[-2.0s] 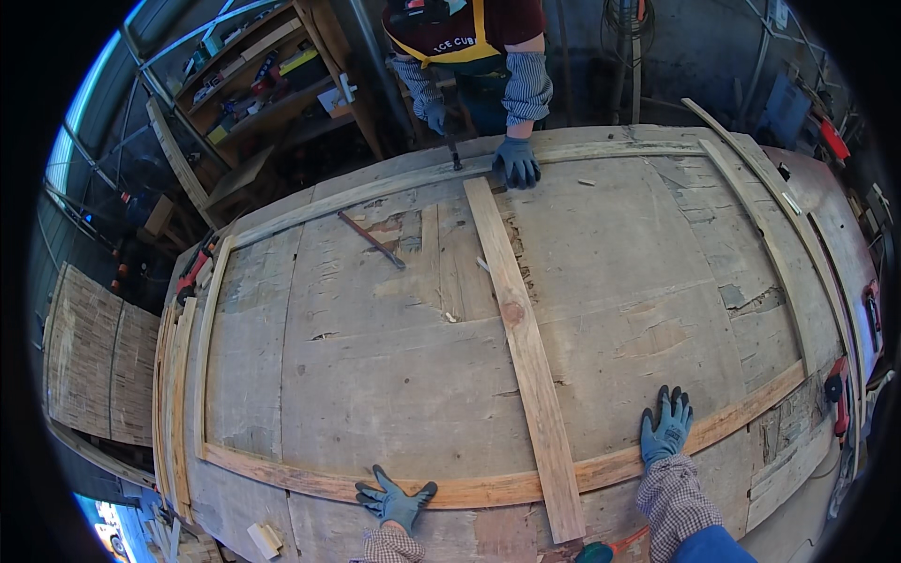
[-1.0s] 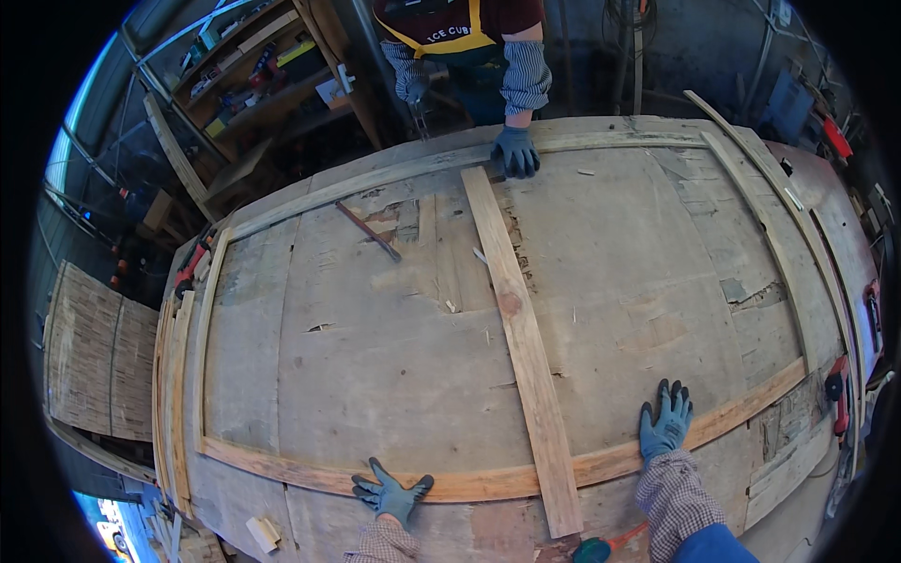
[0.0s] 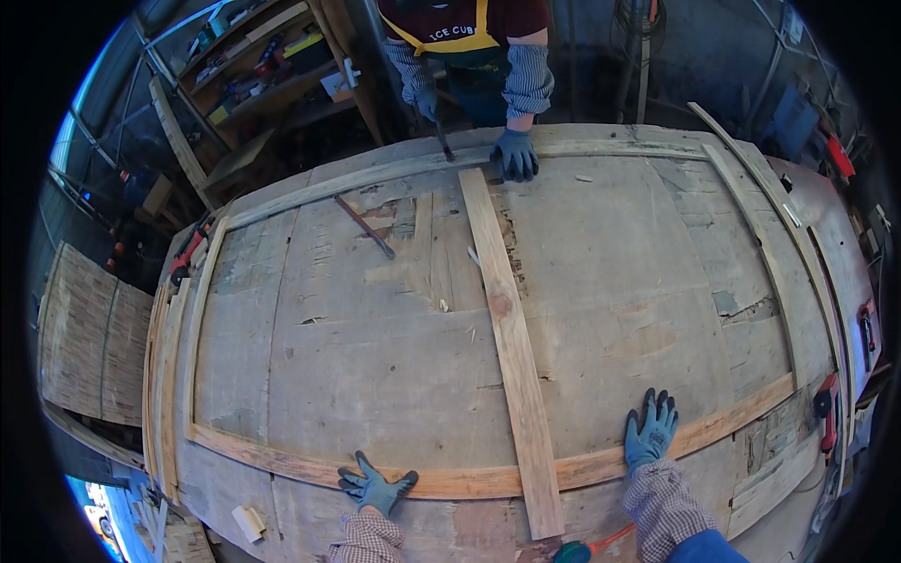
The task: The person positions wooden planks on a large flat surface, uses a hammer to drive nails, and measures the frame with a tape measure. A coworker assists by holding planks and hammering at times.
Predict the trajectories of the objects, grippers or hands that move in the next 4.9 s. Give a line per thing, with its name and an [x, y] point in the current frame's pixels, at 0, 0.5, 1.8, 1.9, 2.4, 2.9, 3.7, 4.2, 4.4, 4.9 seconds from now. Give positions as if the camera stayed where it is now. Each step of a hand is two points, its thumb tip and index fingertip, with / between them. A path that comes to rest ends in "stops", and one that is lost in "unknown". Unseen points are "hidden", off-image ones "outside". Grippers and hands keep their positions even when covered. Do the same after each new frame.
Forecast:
steel claw hammer: [443, 141] [443, 141] [461, 206] [462, 224] [504, 558] outside [459, 506] [481, 522] [470, 508] [508, 494]
right hand: [634, 417]/[654, 390] [602, 323]/[620, 288] [483, 181]/[484, 182] [493, 198]/[491, 203] outside outside [540, 555]/[544, 544] [546, 555]/[556, 549] [546, 548]/[553, 545] [564, 557]/[567, 551]

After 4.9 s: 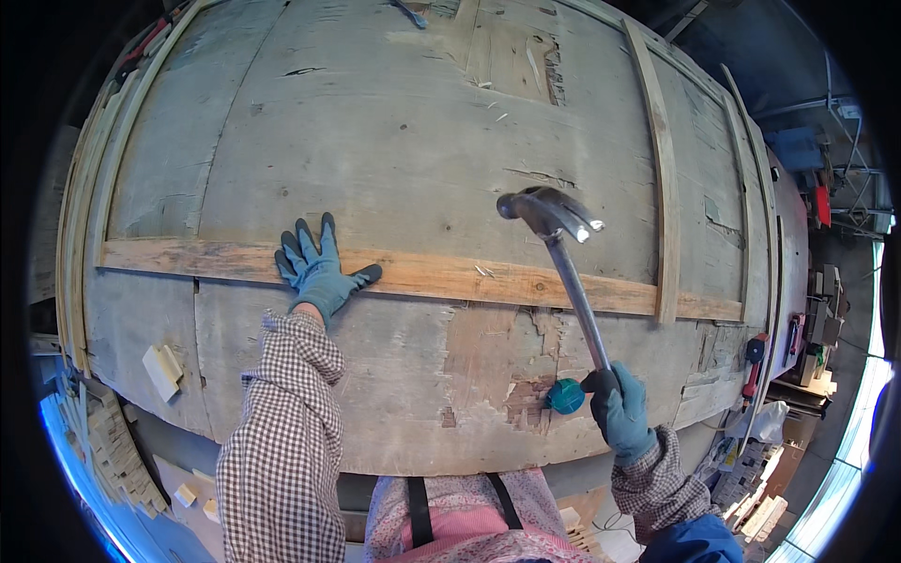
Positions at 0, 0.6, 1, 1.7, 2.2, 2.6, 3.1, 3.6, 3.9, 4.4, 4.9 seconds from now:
steel claw hammer: [570, 281] [546, 314] [548, 325] [534, 336] [542, 326] [540, 326] [537, 344] [496, 317] [520, 338] [700, 390] [702, 367]
right hand: [599, 383]/[586, 384] [579, 394]/[571, 392] [585, 394]/[581, 394] [567, 400]/[569, 388] [555, 406]/[557, 401] [565, 393]/[566, 388] [551, 413]/[555, 404] [528, 391]/[535, 389] [543, 408]/[534, 414] [674, 412]/[680, 411] [693, 366]/[700, 378]

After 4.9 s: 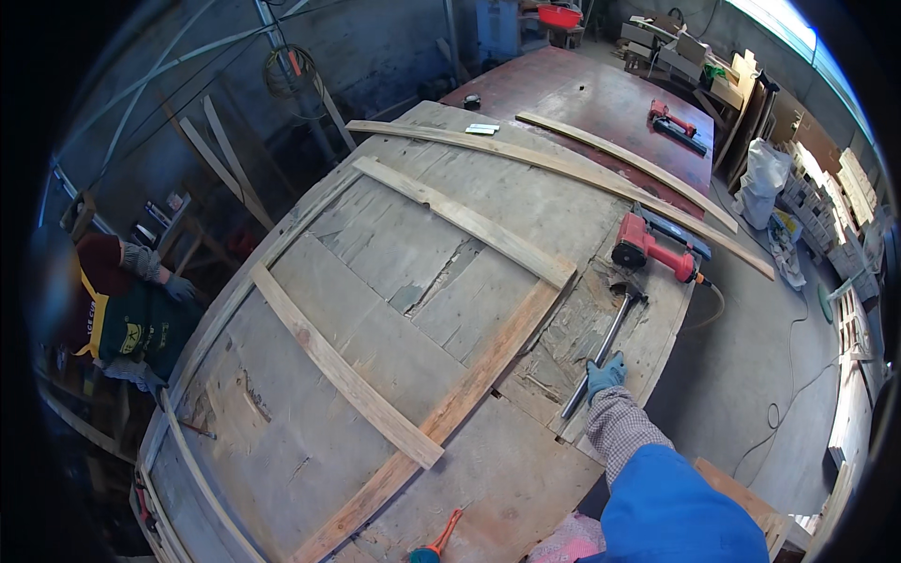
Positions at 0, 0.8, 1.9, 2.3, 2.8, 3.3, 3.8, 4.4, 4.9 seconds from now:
steel claw hammer: [602, 349] [584, 220] [587, 251] [581, 262] [583, 259] [585, 272] [586, 279] [593, 398] [593, 398]
left hand: outside [489, 442]/[447, 408] unknown
right hand: [589, 366]/[616, 354] [613, 292]/[604, 302] [605, 311]/[599, 325] [606, 306]/[606, 325] [612, 315]/[606, 331] [611, 316]/[610, 333] [610, 328]/[606, 337] [557, 418]/[554, 404] [523, 495]/[520, 488]

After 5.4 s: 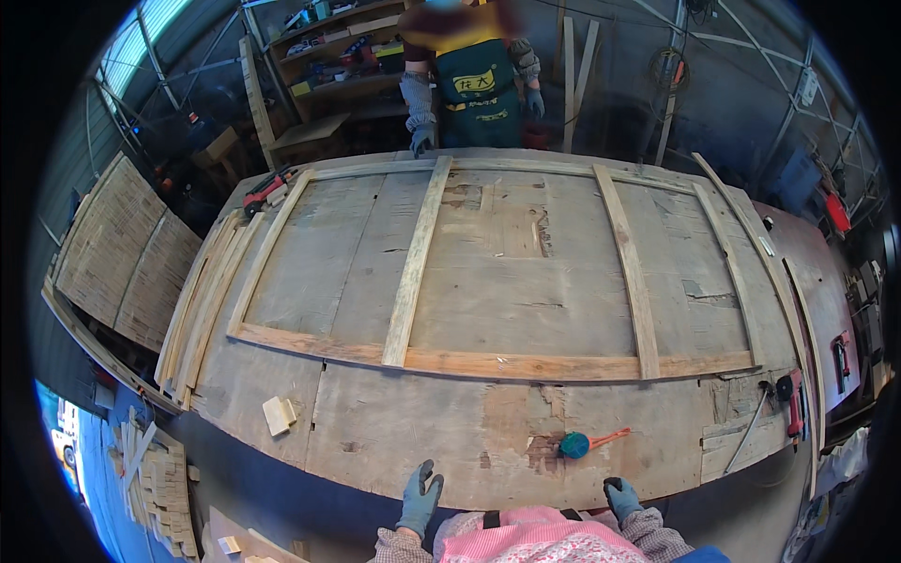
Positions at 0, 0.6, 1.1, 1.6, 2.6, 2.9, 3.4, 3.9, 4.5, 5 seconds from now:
rectangular wooden frame: [493, 366] [493, 366] [493, 366] [493, 387] [488, 442] [499, 451] [505, 457] [500, 446] [512, 446] [495, 439]
left hand: [442, 479]/[430, 464] [463, 469]/[448, 455] [460, 428]/[443, 417] [446, 422]/[435, 417] [368, 399]/[377, 403] [369, 412]/[378, 411] [371, 437]/[382, 441] [368, 438]/[378, 440] [354, 445]/[362, 444] [269, 431]/[275, 414]
right hand: [606, 486]/[606, 483] [612, 470]/[615, 466] [608, 423]/[615, 394] [587, 401]/[591, 360] [589, 450]/[593, 419] [599, 458]/[603, 425] [629, 457]/[623, 430] [630, 452]/[624, 425] [644, 458]/[639, 426] [732, 459]/[730, 418]

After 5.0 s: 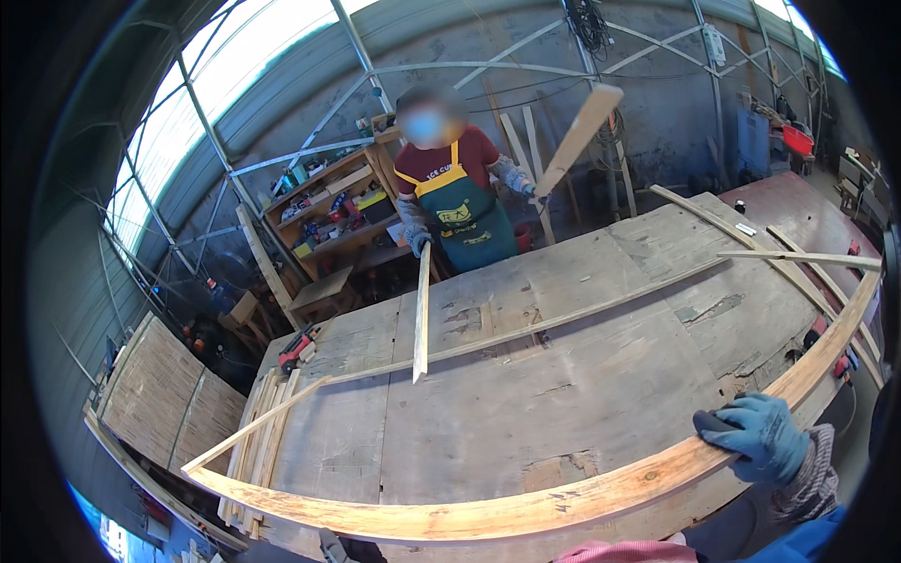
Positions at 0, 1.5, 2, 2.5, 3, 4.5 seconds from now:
rectangular wooden frame: [542, 508] [556, 377] [564, 376] [576, 409] [593, 450] [581, 486]
left hand: [339, 522]/[344, 512] [512, 392]/[499, 374] [513, 395]/[505, 381] [512, 430]/[503, 414] [515, 490]/[506, 470] [504, 513]/[502, 488]

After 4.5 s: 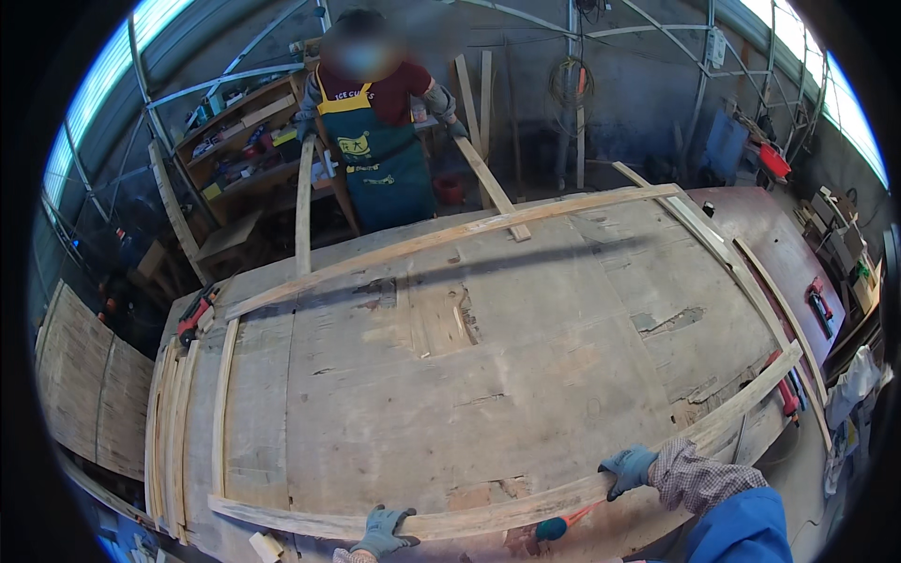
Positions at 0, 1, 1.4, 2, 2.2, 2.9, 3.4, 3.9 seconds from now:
rectangular wooden frame: [500, 517] [511, 513] [510, 514] [512, 517] [510, 512] [576, 475] [502, 503] [559, 479]
left hand: [418, 543]/[412, 514] [419, 541]/[409, 508] [418, 542]/[407, 510] [419, 545]/[407, 512] [420, 541]/[407, 509] [426, 532]/[414, 501] [411, 531]/[396, 503] [386, 558]/[358, 548]
right hand: [608, 501]/[602, 472] [617, 502]/[616, 469] [617, 502]/[615, 469] [617, 504]/[613, 474] [614, 493]/[609, 465] [604, 483]/[593, 460] [591, 486]/[584, 463] [645, 485]/[656, 473]

